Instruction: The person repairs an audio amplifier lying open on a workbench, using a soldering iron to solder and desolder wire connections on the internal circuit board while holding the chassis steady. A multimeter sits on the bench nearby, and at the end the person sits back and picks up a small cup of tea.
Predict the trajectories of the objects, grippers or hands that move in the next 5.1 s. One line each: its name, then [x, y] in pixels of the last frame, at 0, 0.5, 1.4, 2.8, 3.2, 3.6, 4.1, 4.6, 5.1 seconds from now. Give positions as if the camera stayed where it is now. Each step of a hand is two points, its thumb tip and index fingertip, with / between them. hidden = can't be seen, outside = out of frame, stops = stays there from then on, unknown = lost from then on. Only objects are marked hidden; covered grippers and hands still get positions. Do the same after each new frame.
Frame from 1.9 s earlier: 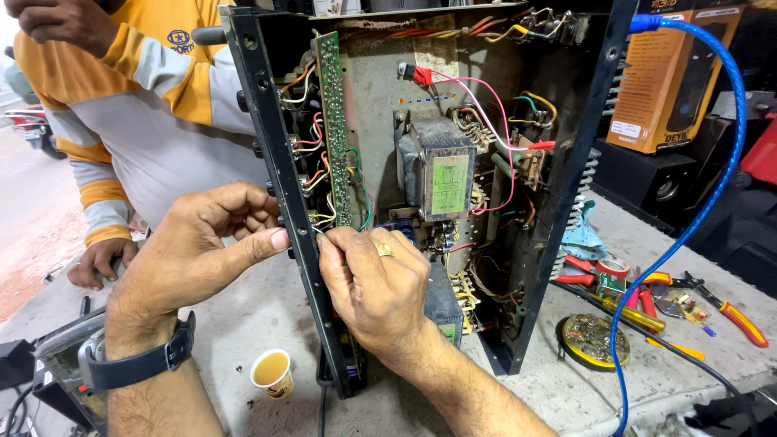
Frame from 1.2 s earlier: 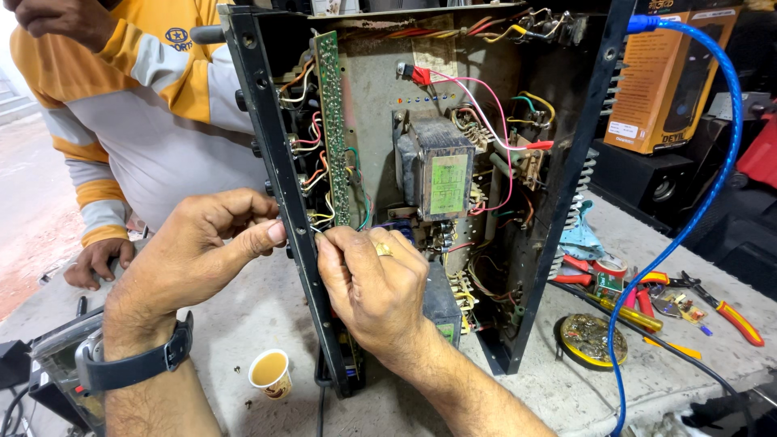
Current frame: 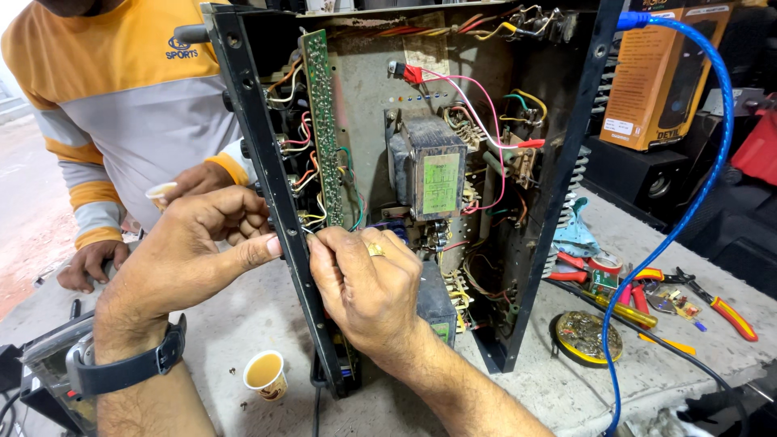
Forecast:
left hand: [278, 250]/[274, 224] [275, 246]/[281, 218] [274, 244]/[273, 220] [271, 233]/[277, 221] [272, 238]/[275, 221] [270, 236]/[271, 217] [270, 232]/[277, 221] [270, 233]/[275, 240] [271, 243]/[275, 221]

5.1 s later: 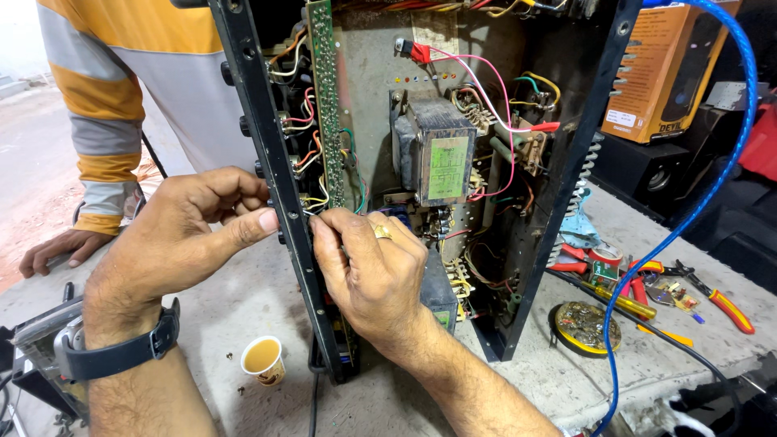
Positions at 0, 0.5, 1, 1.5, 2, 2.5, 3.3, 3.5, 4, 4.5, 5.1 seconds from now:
small green-handled screwdriver: [312, 214] [312, 214] [313, 217] [317, 218] [323, 222] [329, 224] [322, 231] [323, 231] [328, 228] stops
left hand: [272, 224]/[275, 202] [267, 204]/[269, 224] [266, 204]/[267, 229] [268, 205]/[271, 225] [267, 207]/[272, 225] [270, 205]/[273, 224] [272, 210]/[275, 209] [271, 213]/[273, 206] [273, 221]/[270, 202] [269, 179]/[267, 236] [275, 204]/[279, 217]
right hand: [317, 224]/[324, 219] [317, 223]/[323, 220] [316, 225]/[323, 222] [321, 229]/[326, 221] [322, 232]/[331, 222] [334, 235]/[339, 226] [327, 247]/[329, 231] [328, 246]/[331, 232] [333, 242]/[336, 228] stops

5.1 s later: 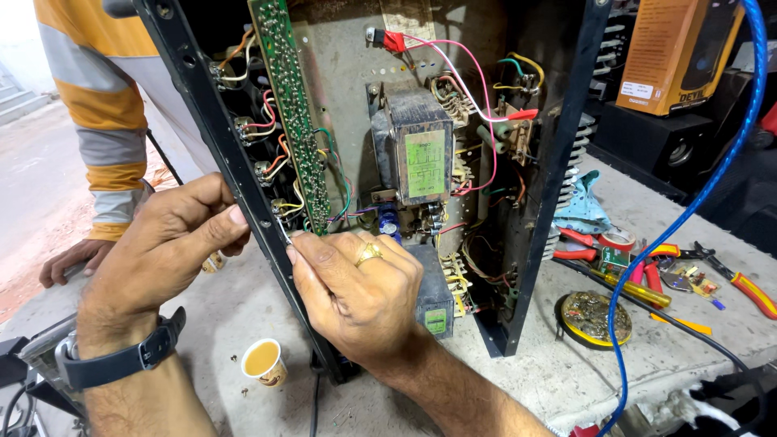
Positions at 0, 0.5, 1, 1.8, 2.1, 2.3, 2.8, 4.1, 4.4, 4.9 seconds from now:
small green-handled screwdriver: [288, 239] [288, 239] [287, 240] [282, 242] [276, 244] [301, 271] [262, 243] [269, 235] stops
black amplifier knob: hidden hidden hidden hidden hidden hidden [195, 273] [195, 273] [198, 263] [211, 257]
left hand: [243, 214]/[252, 225] [240, 207]/[251, 233] [256, 235]/[245, 207] [250, 232]/[254, 224] [264, 247]/[269, 253] [266, 260]/[276, 233] [273, 272]/[278, 267] [282, 234]/[279, 226] [283, 248]/[280, 225] [278, 226]/[276, 229]
right hand: [296, 251]/[295, 241] [296, 250]/[294, 240] [296, 252]/[294, 242] [287, 250]/[286, 240] [284, 254]/[280, 240] [281, 252]/[277, 243] [260, 248]/[259, 239] [265, 243]/[267, 226] stops

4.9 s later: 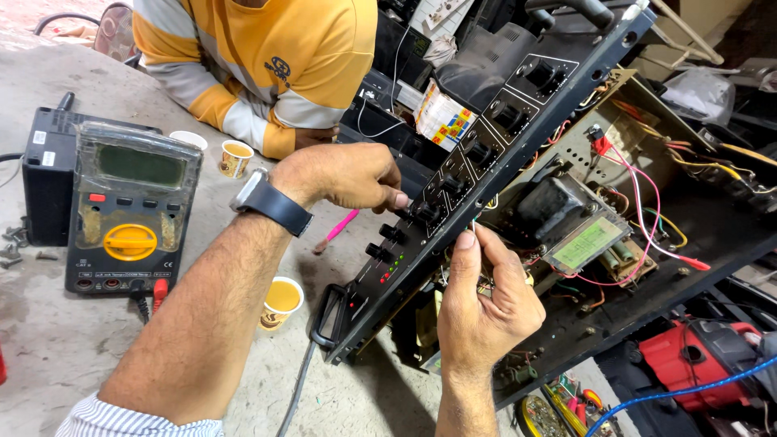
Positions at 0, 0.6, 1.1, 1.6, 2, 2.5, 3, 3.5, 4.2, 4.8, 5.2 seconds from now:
small green-handled screwdriver: [475, 229] [474, 229] [475, 229] [474, 231] [490, 245] [502, 265] [513, 245] [515, 240] [515, 257] [493, 284] [492, 281]
left hand: [405, 206]/[386, 203] [401, 218]/[402, 199] [438, 225]/[424, 216] [417, 230]/[423, 209] [418, 232]/[413, 209] [413, 233]/[409, 220] [386, 230]/[392, 212] [394, 229]/[391, 218] [409, 230]/[407, 220] stops
right hand: [468, 235]/[477, 224] [469, 235]/[477, 223] [471, 235]/[477, 223] [467, 238]/[477, 228] [479, 247]/[497, 231] [493, 245]/[511, 239] [505, 254]/[524, 250] [509, 249]/[527, 245] [507, 261]/[526, 261] [485, 268]/[502, 272] [485, 269]/[500, 274]

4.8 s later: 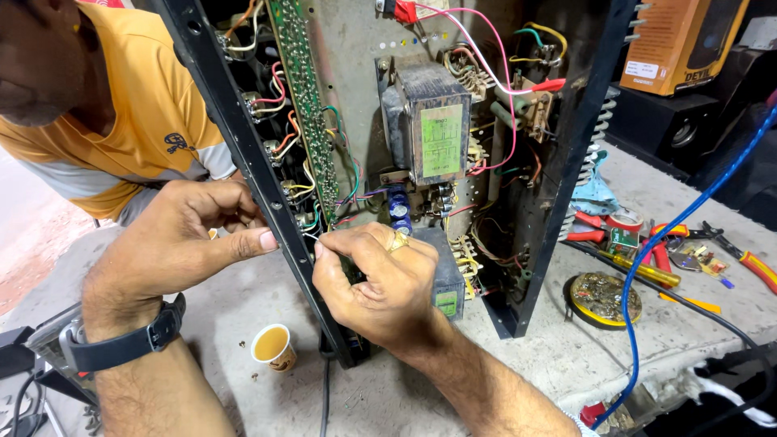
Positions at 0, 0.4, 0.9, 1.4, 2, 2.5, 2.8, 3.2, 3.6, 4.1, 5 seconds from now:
small green-handled screwdriver: [335, 255] [330, 254] [331, 254] [333, 258] [337, 256] [339, 258] [339, 258] [338, 257] [339, 255] [339, 252] [325, 229]
left hand: [272, 246]/[274, 233] [273, 244]/[273, 234] [263, 223]/[269, 237] [272, 247]/[274, 229] [271, 216]/[271, 245] [273, 241]/[278, 236] [272, 231]/[288, 238] [283, 243]/[287, 214] [268, 229]/[276, 235] [267, 238]/[278, 218] [260, 215]/[258, 194]
right hand: [322, 245]/[329, 241] [321, 246]/[326, 246] [321, 246]/[323, 246] [322, 245]/[327, 245] [324, 245]/[328, 243] [326, 244]/[330, 242] [325, 243]/[330, 243] [326, 242]/[331, 241] [327, 243]/[331, 241] [327, 240]/[331, 238] [310, 219]/[319, 213]

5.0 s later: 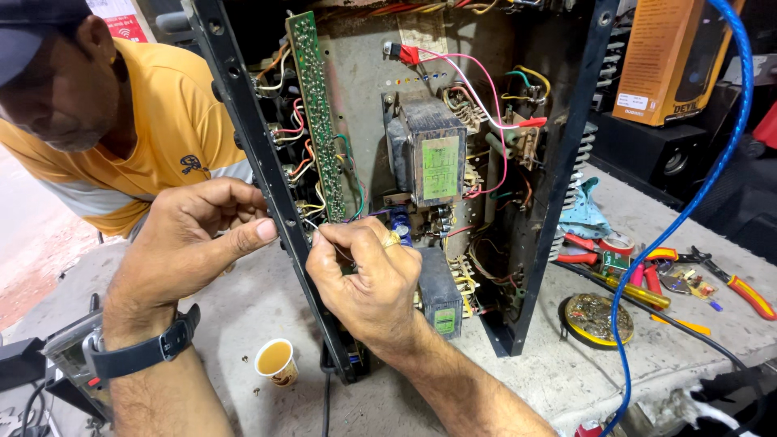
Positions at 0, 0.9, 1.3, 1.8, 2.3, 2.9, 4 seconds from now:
small green-handled screwdriver: [333, 245] [329, 246] [329, 247] [328, 247] [328, 248] [366, 246] hidden
left hand: [272, 232]/[270, 213] [266, 204]/[272, 235] [262, 195]/[271, 242] [256, 197]/[260, 236] [274, 234]/[262, 210] [206, 200]/[183, 193] outside
right hand: [319, 236]/[328, 231] [317, 235]/[323, 233] [318, 234]/[324, 234] [315, 235]/[322, 236] [314, 236]/[320, 235] [351, 238]/[358, 231] outside

